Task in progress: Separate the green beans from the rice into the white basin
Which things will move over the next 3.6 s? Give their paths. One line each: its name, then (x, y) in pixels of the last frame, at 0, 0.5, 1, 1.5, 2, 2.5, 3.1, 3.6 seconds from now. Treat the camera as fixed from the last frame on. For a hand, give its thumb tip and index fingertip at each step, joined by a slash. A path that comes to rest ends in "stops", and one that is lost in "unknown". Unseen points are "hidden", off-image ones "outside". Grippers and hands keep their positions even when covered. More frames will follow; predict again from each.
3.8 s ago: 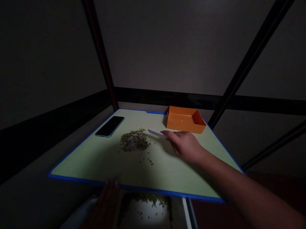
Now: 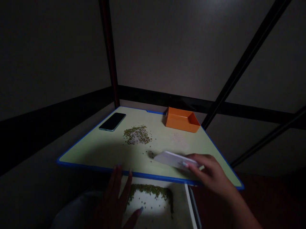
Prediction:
white plastic scraper card: (175, 160) (163, 169) (175, 148) (164, 167) (162, 168) (161, 181) (157, 180) (168, 178)
left hand: (136, 205)/(132, 177) (134, 202)/(132, 176) (133, 202)/(129, 177) (133, 203)/(127, 175) stops
right hand: (185, 164)/(182, 165) (178, 180)/(168, 173) (188, 160)/(181, 153) (180, 181)/(168, 172) (178, 181)/(166, 173) (179, 192)/(167, 187) (173, 190)/(165, 187) (183, 190)/(173, 185)

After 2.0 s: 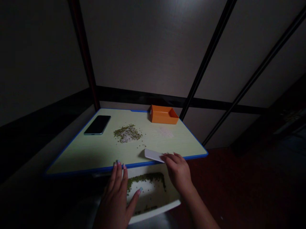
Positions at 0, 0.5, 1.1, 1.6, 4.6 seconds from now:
white plastic scraper card: (155, 156) (156, 164) (154, 165) (161, 160) (162, 156)
left hand: (136, 189)/(128, 168) (136, 190)/(128, 167) (136, 188)/(128, 167) (135, 188)/(127, 167) (131, 196)/(127, 169)
right hand: (168, 161)/(159, 158) (170, 168)/(161, 167) (166, 167)/(160, 167) (173, 164)/(166, 163) (172, 160)/(166, 156)

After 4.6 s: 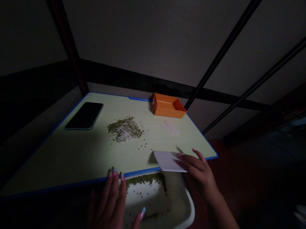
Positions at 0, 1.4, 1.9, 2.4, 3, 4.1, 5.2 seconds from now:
white plastic scraper card: (170, 162) (171, 166) (166, 145) (164, 144) (162, 153) (145, 165) (156, 158)
right hand: (183, 168)/(176, 162) (186, 172)/(179, 167) (177, 143)/(173, 138) (175, 141)/(171, 136) (170, 147)/(164, 141) (157, 182)/(143, 172) (169, 173)/(154, 166)

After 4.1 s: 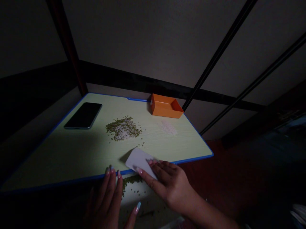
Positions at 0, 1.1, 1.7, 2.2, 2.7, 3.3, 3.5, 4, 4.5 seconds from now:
white plastic scraper card: (142, 163) (152, 156) (150, 153) (160, 136) (148, 143) (142, 158) (147, 156) (161, 163) (157, 167)
right hand: (153, 179)/(139, 169) (165, 170)/(151, 163) (162, 164)/(150, 159) (172, 148)/(161, 139) (161, 151)/(149, 145) (158, 163)/(147, 161) (166, 160)/(155, 159) (177, 172)/(168, 169) (175, 175)/(164, 173)

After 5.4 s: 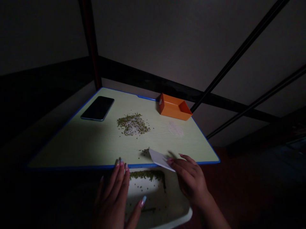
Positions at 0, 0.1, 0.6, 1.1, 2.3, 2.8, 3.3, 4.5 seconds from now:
white plastic scraper card: (162, 160) (162, 159) (161, 160) (161, 166) (159, 157) (155, 149) (157, 159) (153, 161)
right hand: (180, 171)/(168, 165) (179, 170)/(168, 165) (178, 171)/(168, 166) (180, 176)/(168, 172) (176, 168)/(164, 162) (171, 158)/(160, 153) (173, 167)/(163, 164) (171, 169)/(160, 166)

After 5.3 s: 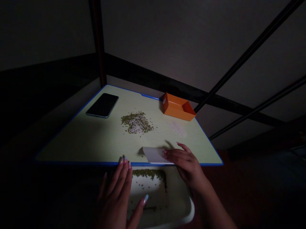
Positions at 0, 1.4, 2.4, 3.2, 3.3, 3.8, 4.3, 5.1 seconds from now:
white plastic scraper card: (157, 156) (166, 155) (176, 155) (156, 149) (158, 149) (159, 168) (167, 163) (171, 158)
right hand: (174, 162)/(163, 160) (182, 162)/(174, 160) (183, 159)/(178, 153) (164, 144)/(160, 138) (166, 145)/(162, 139) (182, 176)/(173, 168) (186, 169)/(175, 163) (187, 167)/(179, 161)

